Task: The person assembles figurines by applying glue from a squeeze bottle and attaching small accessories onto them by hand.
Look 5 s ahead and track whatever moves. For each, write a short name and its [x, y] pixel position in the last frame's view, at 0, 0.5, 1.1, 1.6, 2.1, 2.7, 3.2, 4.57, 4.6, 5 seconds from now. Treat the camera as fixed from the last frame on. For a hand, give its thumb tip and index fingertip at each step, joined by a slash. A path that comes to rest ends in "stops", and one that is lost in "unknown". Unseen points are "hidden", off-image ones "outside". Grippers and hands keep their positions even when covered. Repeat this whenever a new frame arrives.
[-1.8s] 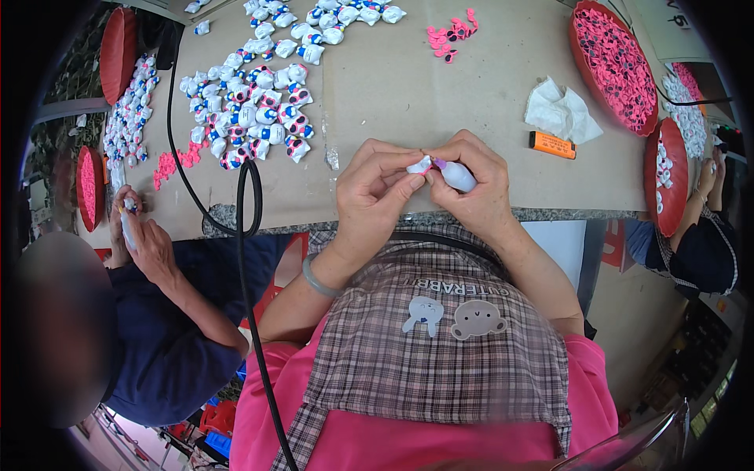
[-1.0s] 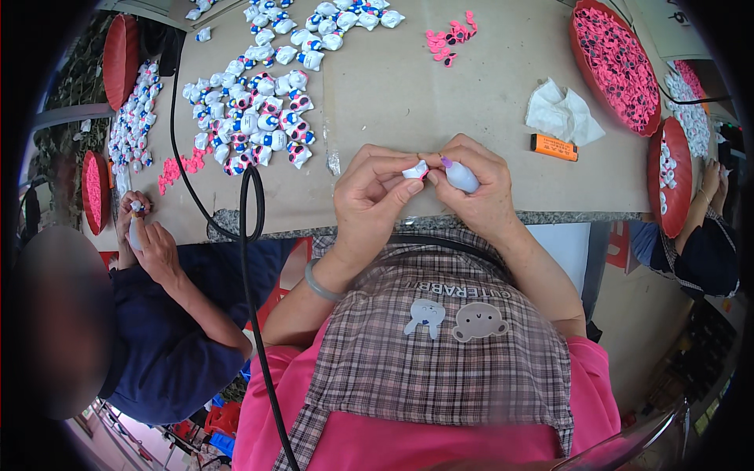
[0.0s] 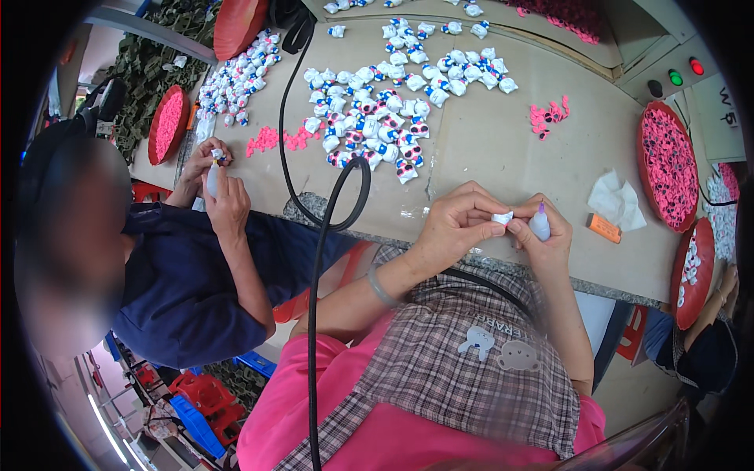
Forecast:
glue squeeze bottle with purple nozzle: [540, 224] [529, 227] [530, 226] [556, 219] [582, 220] [574, 239] [569, 240] stops
white and blue cat figurine: [437, 95] [437, 95] [464, 104] [501, 188] [505, 207] stops
left hand: [500, 226]/[504, 211] [385, 119]/[391, 100] [460, 117]/[454, 96] [490, 186]/[502, 168] [499, 214]/[507, 188] [501, 221]/[516, 197] [502, 225]/[516, 201] [501, 219]/[510, 196] stops
right hand: [509, 222]/[511, 214] [503, 225]/[506, 216] [506, 225]/[509, 214] [549, 219]/[554, 191] [574, 220]/[591, 193] [577, 243]/[595, 205] [565, 241]/[589, 206] [559, 239]/[582, 208] stops

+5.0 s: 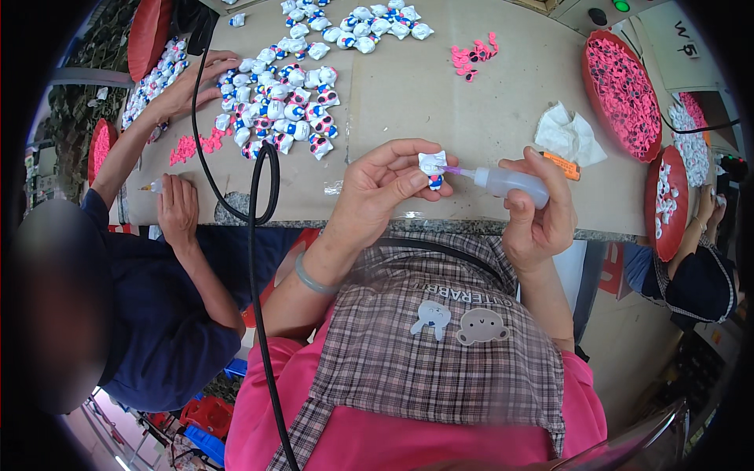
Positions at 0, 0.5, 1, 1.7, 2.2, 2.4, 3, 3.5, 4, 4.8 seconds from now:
glue squeeze bottle with purple nozzle: [511, 184] [513, 183] [510, 177] [501, 85] [502, 90] [514, 121] [491, 168] [487, 169] [478, 175] [471, 193]
tiny pink sunglasses: hidden hidden hidden hidden [476, 82] [476, 114] [443, 175] [442, 178] [434, 180] [432, 182]
left hand: [426, 173]/[437, 147] [418, 171]/[433, 144] [420, 169]/[437, 143] [420, 171]/[431, 146] [421, 169]/[433, 144] [424, 171]/[432, 144] [433, 179]/[442, 153] [438, 183]/[445, 157] [432, 180]/[438, 158] [427, 185]/[431, 163]
right hand: [505, 188]/[528, 151] [509, 187]/[530, 151] [510, 178]/[526, 145] [481, 85]/[494, 75] [479, 92]/[488, 89] [479, 126]/[483, 125] [456, 178]/[458, 172] [451, 180]/[462, 174] [444, 178]/[459, 167] [440, 182]/[444, 162]

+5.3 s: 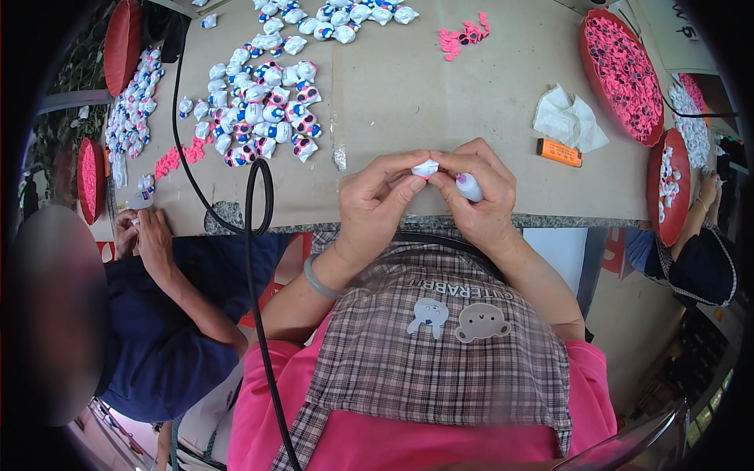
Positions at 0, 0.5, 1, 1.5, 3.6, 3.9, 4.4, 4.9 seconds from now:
glue squeeze bottle with purple nozzle: [469, 186] [468, 181] [480, 168] [467, 167] [524, 186] [518, 185] [510, 183] [511, 181]
white and blue cat figurine: [425, 168] [421, 165] [363, 135] hidden hidden hidden hidden hidden
white and blue cat figurine: [324, 31] [324, 31] [324, 31] hidden [428, 170] stops
left hand: [420, 179]/[423, 156] [413, 177]/[417, 149] [362, 149]/[359, 121] [316, 56]/[317, 31] [426, 182]/[432, 147] [425, 181]/[428, 146] [423, 176]/[425, 145] [422, 173]/[431, 145]
right hand: [434, 176]/[436, 156] [435, 173]/[430, 153] [444, 168]/[441, 149] [433, 167]/[432, 153] [515, 194]/[540, 145] [505, 191]/[532, 147] [493, 187]/[519, 146] [495, 186]/[525, 145]

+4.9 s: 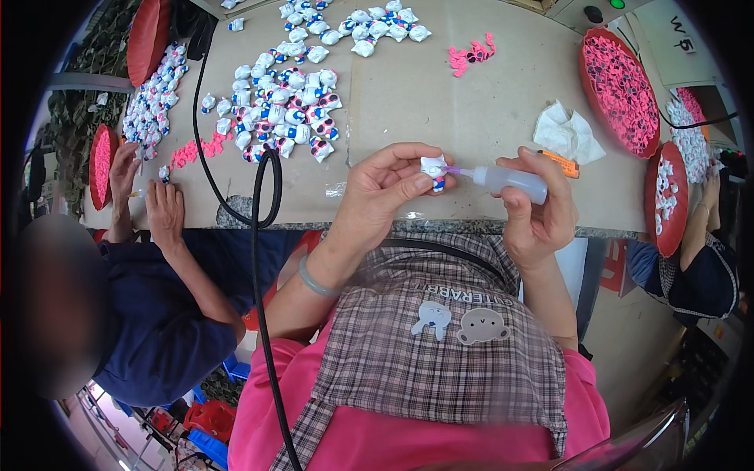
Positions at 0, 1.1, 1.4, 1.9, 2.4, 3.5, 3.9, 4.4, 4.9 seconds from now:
glue squeeze bottle with purple nozzle: [510, 183] [511, 185] [507, 184] [527, 131] [478, 78] [506, 159] [494, 172] [484, 176] [472, 180]
tiny pink sunglasses: hidden hidden hidden hidden [458, 73] [470, 163] [445, 183] [443, 181] [437, 180]
left hand: [429, 176]/[438, 152] [420, 171]/[435, 147] [420, 170]/[436, 145] [416, 168]/[430, 144] [416, 165]/[429, 144] [431, 176]/[439, 149] [435, 181]/[443, 154] [442, 185]/[450, 163] [431, 179]/[436, 157]
right hand: [496, 187]/[523, 151] [505, 191]/[525, 151] [493, 186]/[516, 151] [515, 132]/[527, 115] [470, 79]/[471, 65] [472, 166]/[465, 155] [461, 183]/[475, 170] [453, 183]/[472, 170] [439, 179]/[450, 163]

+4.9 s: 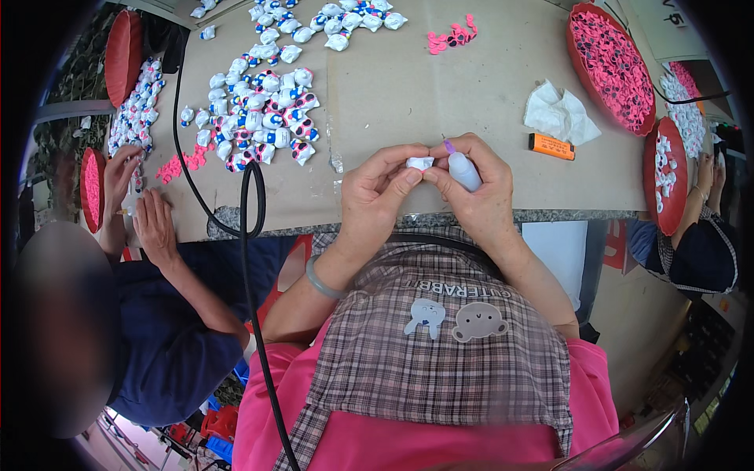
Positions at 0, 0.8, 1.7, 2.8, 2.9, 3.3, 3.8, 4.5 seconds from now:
glue squeeze bottle with purple nozzle: [462, 170] [459, 174] [460, 174] [461, 162] [462, 161] [457, 162] [456, 163] [486, 147]
white and blue cat figurine: [419, 164] [410, 163] [417, 168] [322, 143] [310, 139] hidden hidden hidden
white and blue cat figurine: [337, 41] [337, 41] [337, 41] [337, 41] [337, 41] [337, 41] [368, 76] [422, 147]
left hand: [419, 172]/[423, 148] [397, 172]/[409, 146] [413, 179]/[414, 157] [296, 141]/[321, 115] [285, 137]/[310, 112] [256, 111]/[242, 87] [349, 55]/[345, 41] [402, 142]/[416, 130]
right hand: [427, 171]/[437, 154] [417, 186]/[421, 149] [420, 179]/[426, 158] [426, 175]/[428, 136] [428, 172]/[428, 138] [424, 169]/[422, 147] [425, 170]/[421, 150] [478, 151]/[480, 127]

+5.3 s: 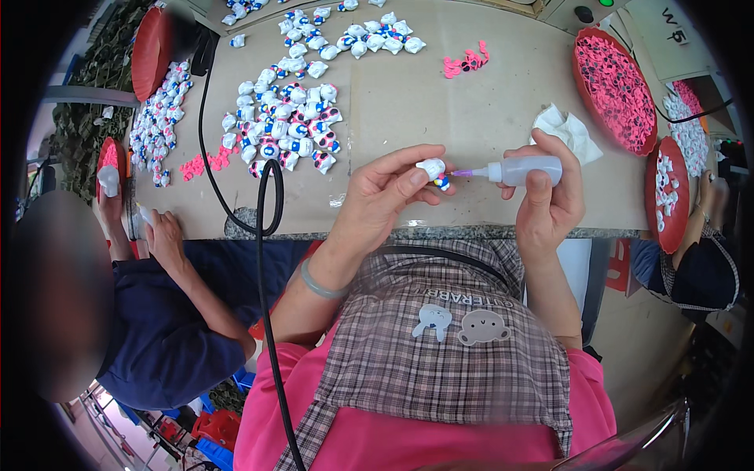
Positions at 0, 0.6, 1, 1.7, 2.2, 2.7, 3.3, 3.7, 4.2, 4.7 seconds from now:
glue squeeze bottle with purple nozzle: [524, 171] [514, 181] [511, 181] [503, 183] [503, 185] [503, 184] [508, 170] [511, 104] [460, 76] [494, 135]
left hand: [425, 175]/[438, 147] [432, 188]/[433, 156] [430, 188]/[433, 159] [432, 188]/[434, 162] [429, 187]/[432, 164] [422, 186]/[425, 161] [424, 183]/[428, 158] [416, 183]/[420, 159] [418, 187]/[422, 163] [421, 177]/[425, 148]
right hand: [533, 171]/[537, 132] [510, 189]/[529, 145] [504, 187]/[527, 147] [492, 189]/[513, 151] [494, 192]/[517, 156] [493, 191]/[515, 153] [504, 171]/[514, 141] [493, 105]/[500, 92] [453, 80]/[463, 71] [463, 145]/[462, 139]

